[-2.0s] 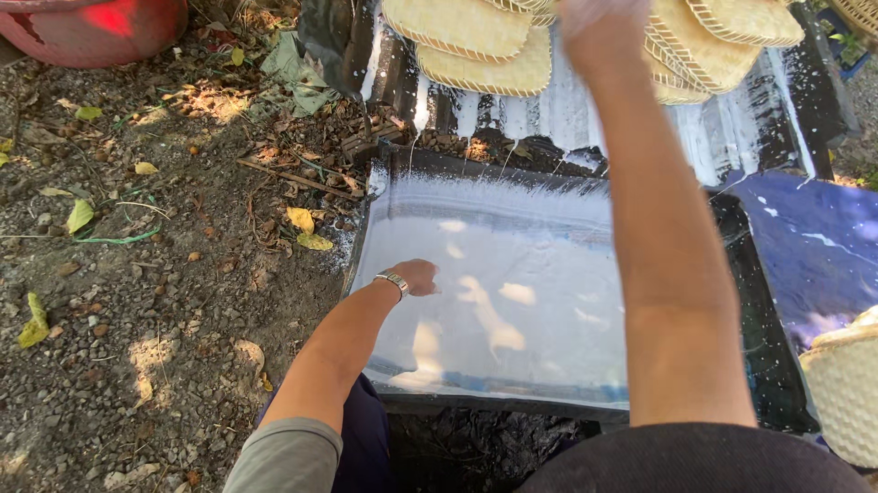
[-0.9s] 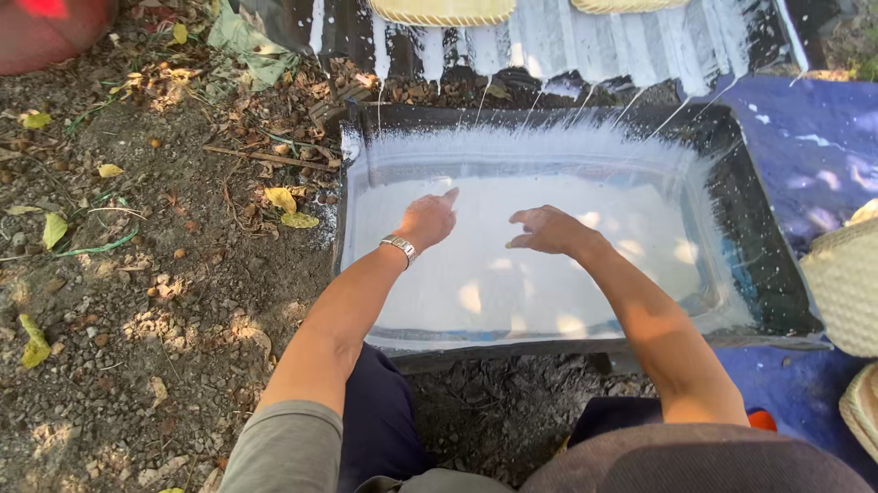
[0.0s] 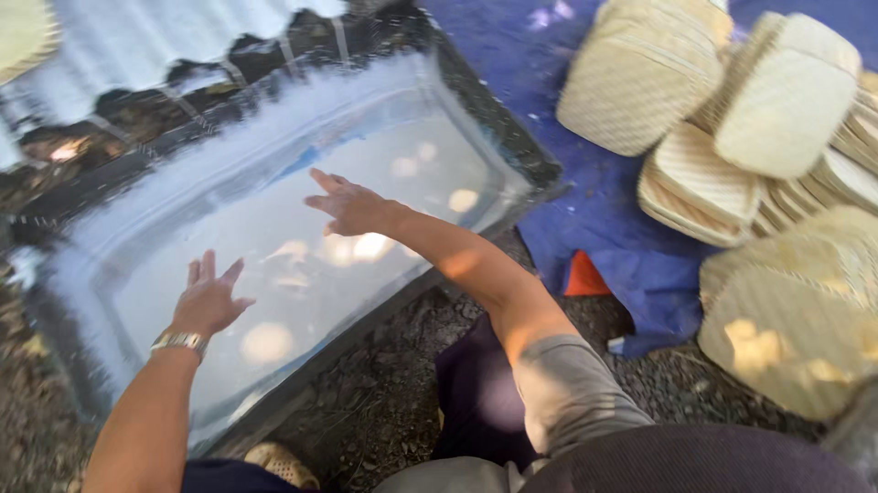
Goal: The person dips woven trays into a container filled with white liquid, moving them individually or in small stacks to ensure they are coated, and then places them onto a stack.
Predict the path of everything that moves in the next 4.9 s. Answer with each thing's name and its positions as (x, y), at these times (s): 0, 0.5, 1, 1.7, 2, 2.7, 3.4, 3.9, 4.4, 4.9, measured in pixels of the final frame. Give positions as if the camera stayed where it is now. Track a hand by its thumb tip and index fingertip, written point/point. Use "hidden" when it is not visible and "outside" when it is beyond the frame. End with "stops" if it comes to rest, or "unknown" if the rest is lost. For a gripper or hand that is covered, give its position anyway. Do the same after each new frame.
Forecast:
small stack of woven trays: (700, 183) (700, 183) (700, 183) (704, 171) (688, 185) (773, 136) (323, 266) (300, 280) (291, 307) (295, 312)
left hand: (254, 304)/(243, 259) (235, 305)/(220, 268) (224, 305)/(199, 268) (191, 367)/(193, 343) (204, 353)/(196, 324) (233, 302)/(204, 277) (196, 318)/(170, 300) (221, 323)/(197, 312) (250, 312)/(223, 302) (235, 311)/(223, 297)
right hand: (329, 232)/(308, 199) (566, 149)/(586, 122) (643, 225)/(696, 202) (695, 203)/(697, 226) (687, 218)/(693, 233) (761, 227)/(838, 194) (328, 228)/(319, 174) (325, 233)/(329, 214) (352, 280)/(363, 276) (354, 280)/(368, 288)

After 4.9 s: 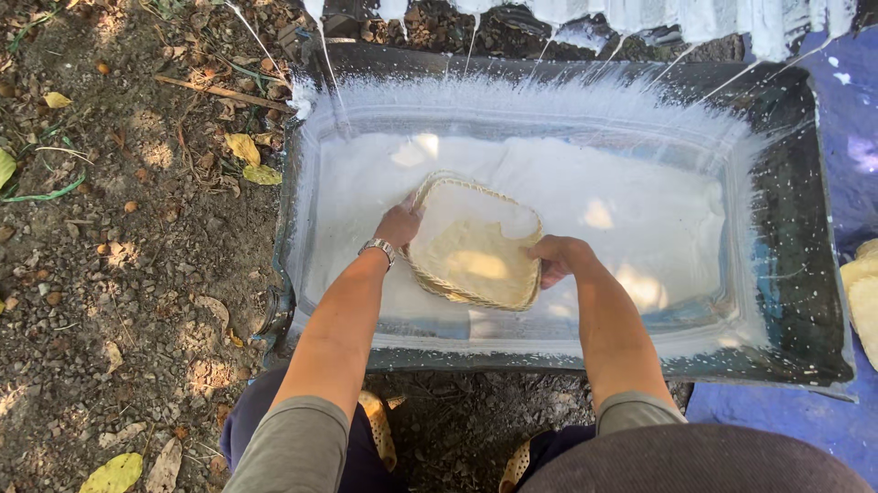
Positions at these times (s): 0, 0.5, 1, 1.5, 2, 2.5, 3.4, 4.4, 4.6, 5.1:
small stack of woven trays: (475, 244) (469, 244) (472, 225) (492, 199) (518, 199) (514, 212) (474, 254) (510, 227) (538, 235) (603, 236)
left hand: (422, 208)/(416, 189) (423, 215)/(414, 205) (429, 219)/(424, 213) (470, 184)/(456, 149) (488, 197)/(488, 155) (441, 239)/(427, 203) (424, 221)/(418, 224) (439, 233)/(427, 233) (436, 214)/(424, 199) (426, 247)/(414, 223)
right hand: (522, 247)/(524, 262) (510, 249)/(513, 263) (511, 222)/(511, 220) (527, 215)/(552, 186) (546, 200)/(562, 169) (470, 212)/(448, 184) (523, 235)/(528, 241) (534, 205)/(548, 176) (554, 222)/(553, 186) (658, 195)/(664, 160)

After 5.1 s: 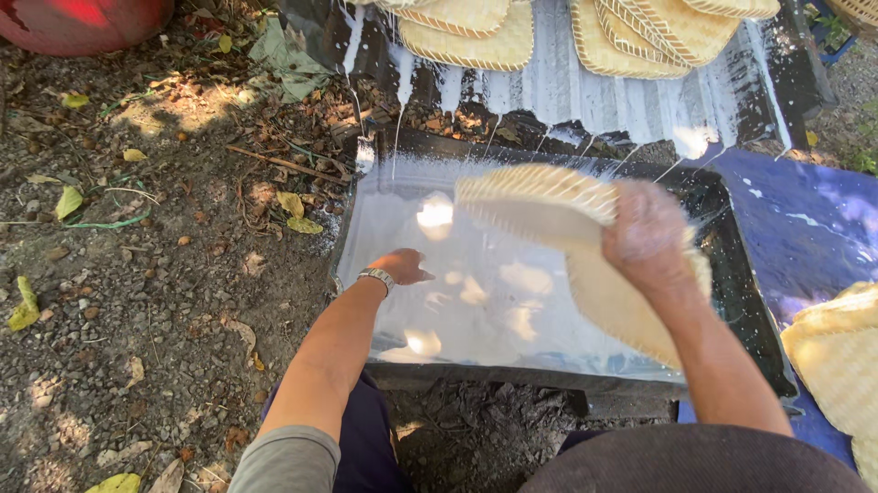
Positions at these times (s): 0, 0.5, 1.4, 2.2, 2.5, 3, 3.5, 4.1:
small stack of woven trays: (583, 246) (654, 12) hidden hidden hidden hidden hidden hidden
left hand: (432, 278)/(421, 259) (430, 270)/(421, 249) (437, 266)/(437, 234) (428, 286)/(428, 247) (417, 282)/(414, 244) (413, 278)/(405, 237) (419, 278)/(411, 241) (430, 285)/(421, 250)
right hand: (620, 211)/(622, 183) (587, 33)/outside (525, 287)/(529, 256) (573, 251)/(591, 222) (744, 305)/(778, 286) outside outside outside

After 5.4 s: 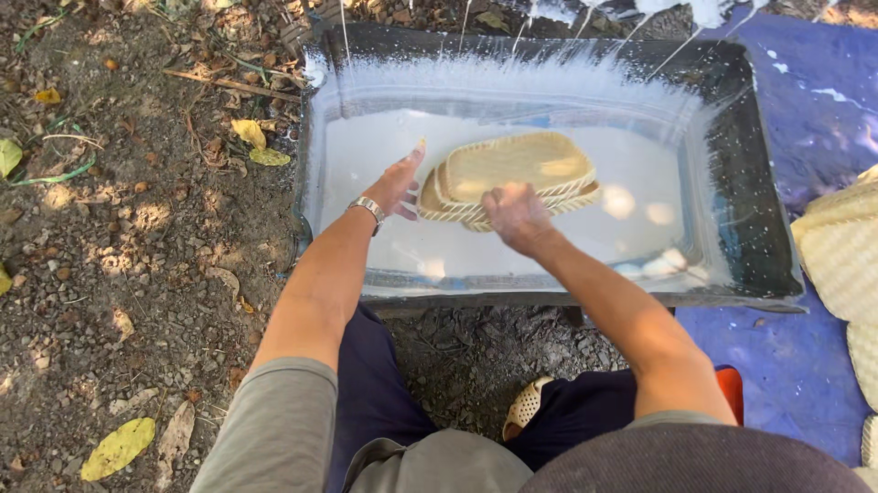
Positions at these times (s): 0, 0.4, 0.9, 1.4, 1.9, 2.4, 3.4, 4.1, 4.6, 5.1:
small stack of woven trays: (510, 179) (465, 199) (476, 204) (458, 213) (446, 203) (449, 207) (442, 197) (477, 152) (519, 157) (478, 175)
left hand: (419, 153)/(417, 161) (412, 195)/(411, 179) (420, 201)/(413, 204) (413, 184)/(396, 190) (394, 167)/(390, 184) (398, 181)/(390, 194) (407, 179)/(398, 168) (419, 141)/(417, 141) (484, 167)/(473, 119) (436, 200)/(420, 167)
right hand: (500, 212)/(497, 202) (506, 201)/(526, 170) (526, 208)/(545, 188) (502, 231)/(506, 243) (499, 210)/(504, 205) (496, 205)/(500, 205) (484, 194)/(478, 201) (520, 166)/(528, 133) (544, 180)/(554, 159) (525, 177)/(537, 144)

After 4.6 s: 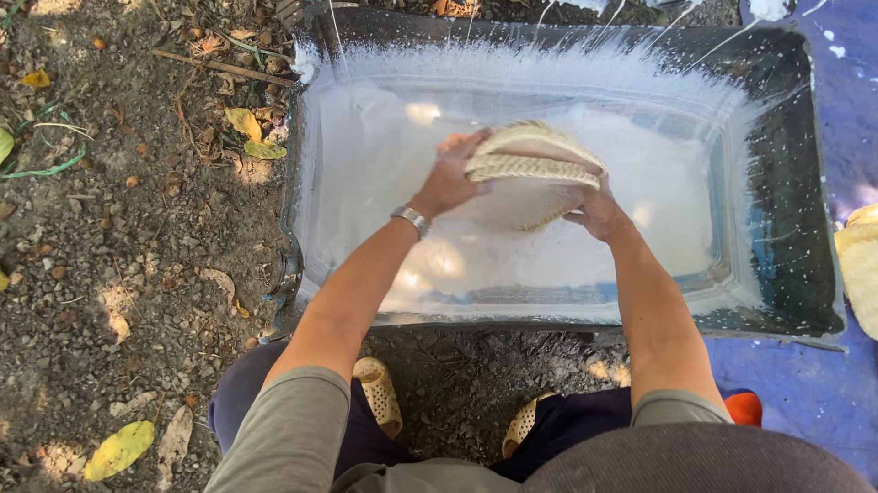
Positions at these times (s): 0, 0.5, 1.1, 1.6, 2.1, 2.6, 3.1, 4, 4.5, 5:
small stack of woven trays: (532, 175) (486, 193) (460, 207) (582, 237) hidden hidden hidden hidden hidden hidden
left hand: (492, 185)/(482, 131) (439, 218)/(422, 178) (421, 225)/(413, 197) (422, 197)/(412, 161) (400, 226)/(389, 193) (408, 230)/(400, 189) (429, 235)/(430, 181) (509, 230)/(542, 185) outside (689, 347)/(752, 308)
right hand: (559, 197)/(571, 171) (538, 195)/(553, 158) (490, 200)/(498, 154) (647, 261)/(640, 213) unknown

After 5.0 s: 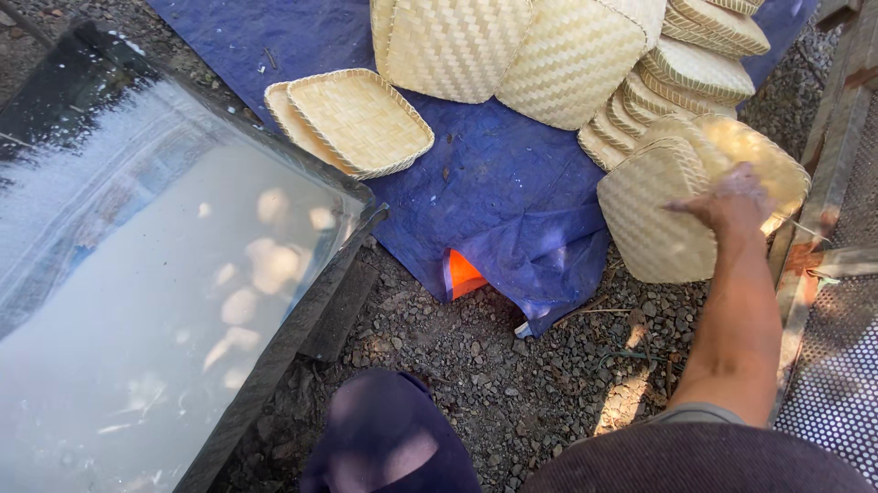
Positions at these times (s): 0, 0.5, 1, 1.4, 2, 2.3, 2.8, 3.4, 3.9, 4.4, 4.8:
small stack of woven trays: (665, 205) (694, 192) (177, 268) (96, 425) (204, 356) (218, 353) (222, 347) (197, 365) (192, 347) (140, 356) (154, 327)
left hand: (392, 306)/(388, 235) (90, 447)/(69, 417) outside/(9, 460) outside/(42, 461) (149, 409)/(127, 402) (162, 412)/(167, 400) (179, 419)/(193, 401) (82, 419)/(106, 411) (111, 421)/(155, 396) (80, 433)/(118, 408) (87, 418)/(43, 424)
right hand: (659, 211)/(743, 171) (699, 210)/(758, 188) (289, 363)/(243, 351) (118, 468)/(89, 467) (196, 356)/(193, 296) (208, 351)/(230, 299) (202, 318)/(216, 309) (226, 342)/(247, 343) (200, 326)/(208, 314) (132, 345)/(126, 319) (195, 336)/(195, 319)

